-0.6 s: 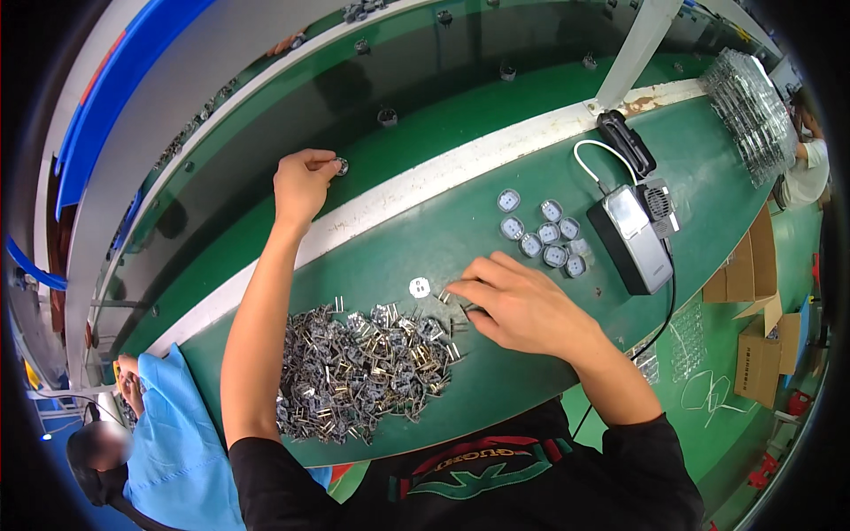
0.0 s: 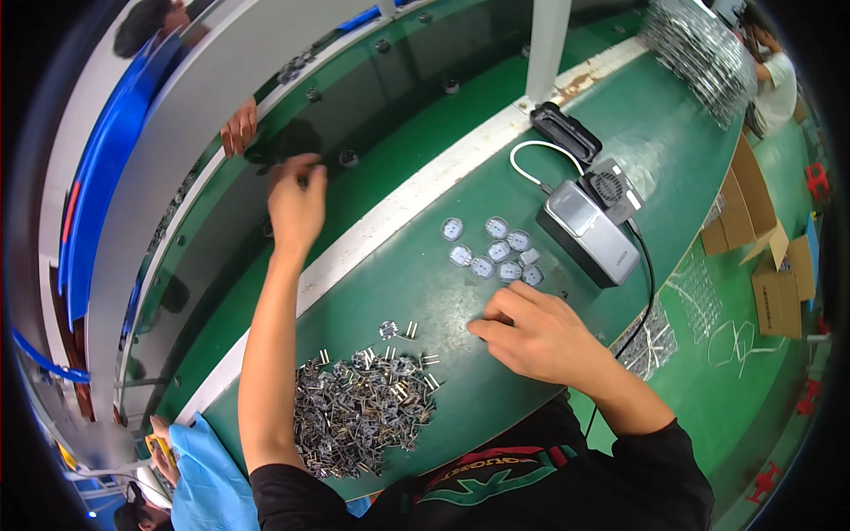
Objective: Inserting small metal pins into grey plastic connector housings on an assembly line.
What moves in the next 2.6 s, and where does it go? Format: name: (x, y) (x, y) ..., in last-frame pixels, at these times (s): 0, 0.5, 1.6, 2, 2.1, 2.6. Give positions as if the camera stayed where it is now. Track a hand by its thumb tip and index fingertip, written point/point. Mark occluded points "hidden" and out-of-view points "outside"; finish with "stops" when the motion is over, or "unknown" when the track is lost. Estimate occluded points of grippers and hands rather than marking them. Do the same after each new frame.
grey plastic connector housing: (453, 228) (438, 235) (391, 295) (301, 237) (320, 243) (295, 234)
small metal pin insert: (458, 333) (477, 326) (402, 290) hidden hidden hidden
left hand: (326, 175)/(322, 165) (435, 258)/(431, 229) (392, 304)/(384, 273) (295, 239)/(297, 229) (309, 242)/(311, 231) (272, 231)/(272, 221)
right hand: (491, 343)/(480, 327) (483, 324)/(490, 314) (420, 310)/(415, 298) (427, 319)/(416, 303) (427, 317)/(417, 299) (438, 334)/(438, 326)

